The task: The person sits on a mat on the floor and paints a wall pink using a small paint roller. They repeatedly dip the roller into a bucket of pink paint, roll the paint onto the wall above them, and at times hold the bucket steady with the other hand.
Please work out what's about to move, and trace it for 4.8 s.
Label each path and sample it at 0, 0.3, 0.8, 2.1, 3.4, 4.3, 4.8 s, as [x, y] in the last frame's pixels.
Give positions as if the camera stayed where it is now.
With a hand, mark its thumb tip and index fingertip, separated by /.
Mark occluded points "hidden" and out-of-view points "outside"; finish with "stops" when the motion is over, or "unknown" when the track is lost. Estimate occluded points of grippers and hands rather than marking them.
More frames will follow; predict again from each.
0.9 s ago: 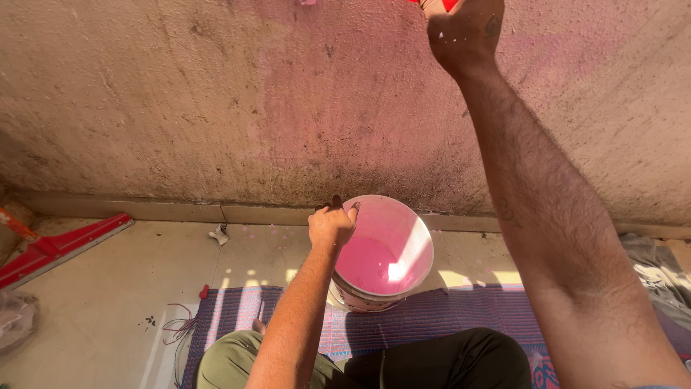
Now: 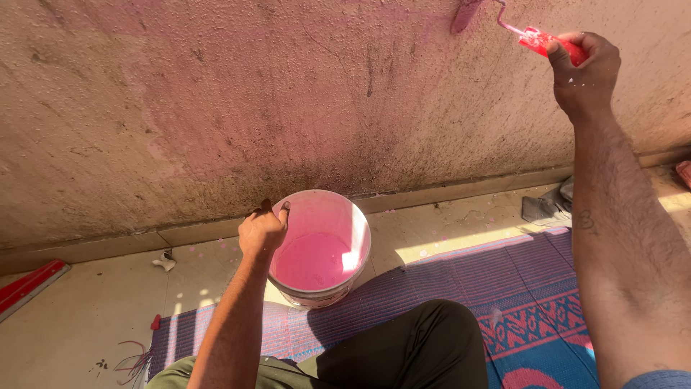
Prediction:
small paint roller with red handle: [516, 29] [446, 41] [274, 89] [505, 82] [135, 86] [489, 76] [470, 37]
right hand: [551, 49]/[559, 48] [478, 54]/[484, 53] [298, 115]/[318, 106] [536, 104]/[551, 101] [165, 99]/[193, 87] [504, 101]/[519, 107] [476, 55]/[471, 54]

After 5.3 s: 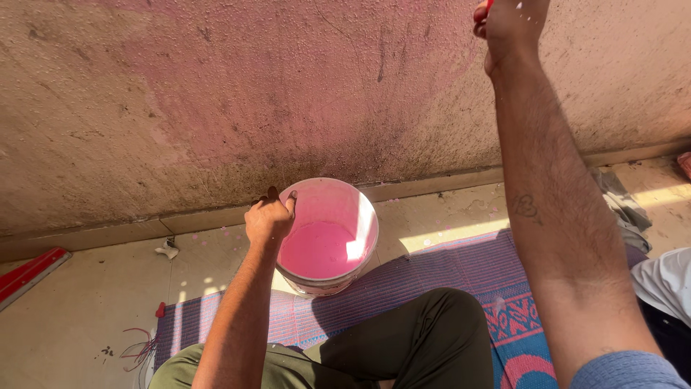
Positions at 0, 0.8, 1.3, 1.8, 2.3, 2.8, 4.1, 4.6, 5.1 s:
small paint roller with red handle: [489, 4] [354, 170] [324, 192] [327, 193] [327, 200] stops
left hand: [294, 194]/[274, 199] [289, 195]/[269, 199] [286, 204]/[266, 202] [285, 207]/[266, 202] [290, 205]/[273, 201] [290, 205]/[276, 201] [290, 206]/[275, 198] [289, 206]/[275, 199] [278, 205]/[277, 198]
right hand: outside [365, 199]/[358, 193] [340, 217]/[346, 206] [341, 217]/[350, 206] [343, 222]/[351, 212] stops

